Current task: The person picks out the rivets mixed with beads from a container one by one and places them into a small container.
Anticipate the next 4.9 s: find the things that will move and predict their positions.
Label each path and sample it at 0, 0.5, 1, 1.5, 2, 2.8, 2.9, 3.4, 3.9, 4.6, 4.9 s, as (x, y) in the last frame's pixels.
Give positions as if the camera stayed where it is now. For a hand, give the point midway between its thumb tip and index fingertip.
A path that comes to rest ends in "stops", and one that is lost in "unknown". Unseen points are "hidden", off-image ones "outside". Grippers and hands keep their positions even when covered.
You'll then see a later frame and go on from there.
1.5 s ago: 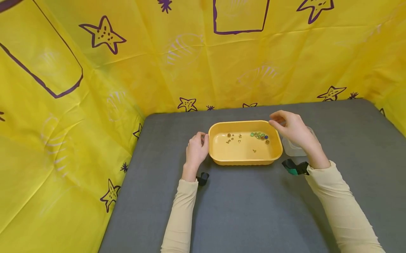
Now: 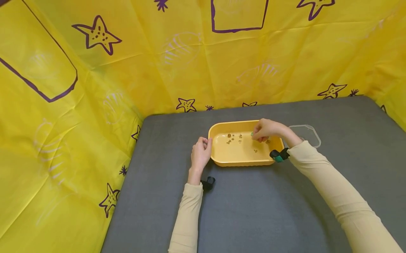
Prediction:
right hand: (253, 139) (255, 143) (254, 148) (255, 151) (254, 152) (255, 153) (256, 153) (259, 147) (261, 142) (270, 138) (275, 137)

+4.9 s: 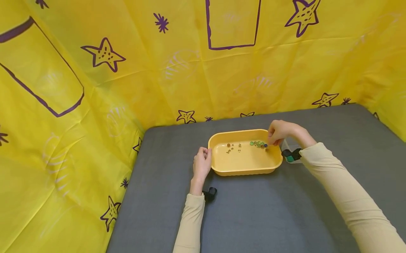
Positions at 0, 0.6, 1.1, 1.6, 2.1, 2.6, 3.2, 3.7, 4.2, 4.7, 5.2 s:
right hand: (271, 144) (281, 144) (287, 144) (292, 144) (293, 145) (295, 144) (295, 142) (292, 141) (282, 140) (272, 139) (266, 140)

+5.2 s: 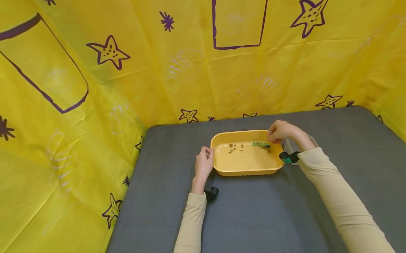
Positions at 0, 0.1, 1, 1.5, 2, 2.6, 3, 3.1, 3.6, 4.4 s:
right hand: (269, 141) (267, 142) (259, 146) stops

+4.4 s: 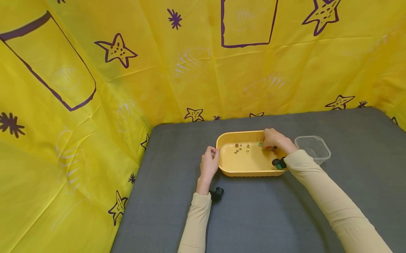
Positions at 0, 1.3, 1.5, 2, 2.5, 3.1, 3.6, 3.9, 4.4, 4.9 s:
right hand: (265, 149) (265, 151) (265, 151) (269, 147) (273, 145) (280, 142) (288, 141) (293, 142) (299, 142) (302, 143)

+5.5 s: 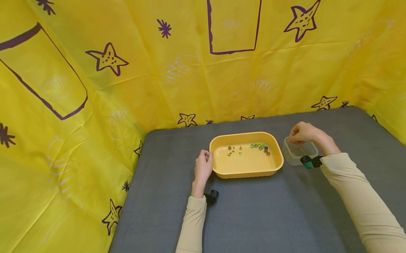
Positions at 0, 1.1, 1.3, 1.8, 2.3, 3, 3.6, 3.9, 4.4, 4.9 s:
right hand: (290, 142) (268, 141) (265, 142) (254, 146) (247, 147) (244, 146) (239, 148) (238, 151) stops

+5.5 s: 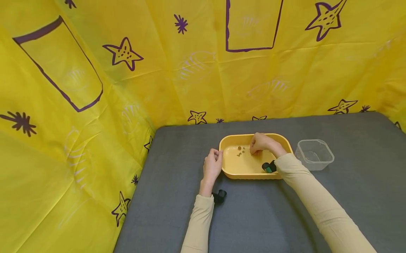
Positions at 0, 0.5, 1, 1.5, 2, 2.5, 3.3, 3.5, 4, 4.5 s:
right hand: (251, 153) (255, 150) (263, 148) (270, 147) (279, 146) (292, 145) (306, 147) (307, 147) (298, 145) (286, 144)

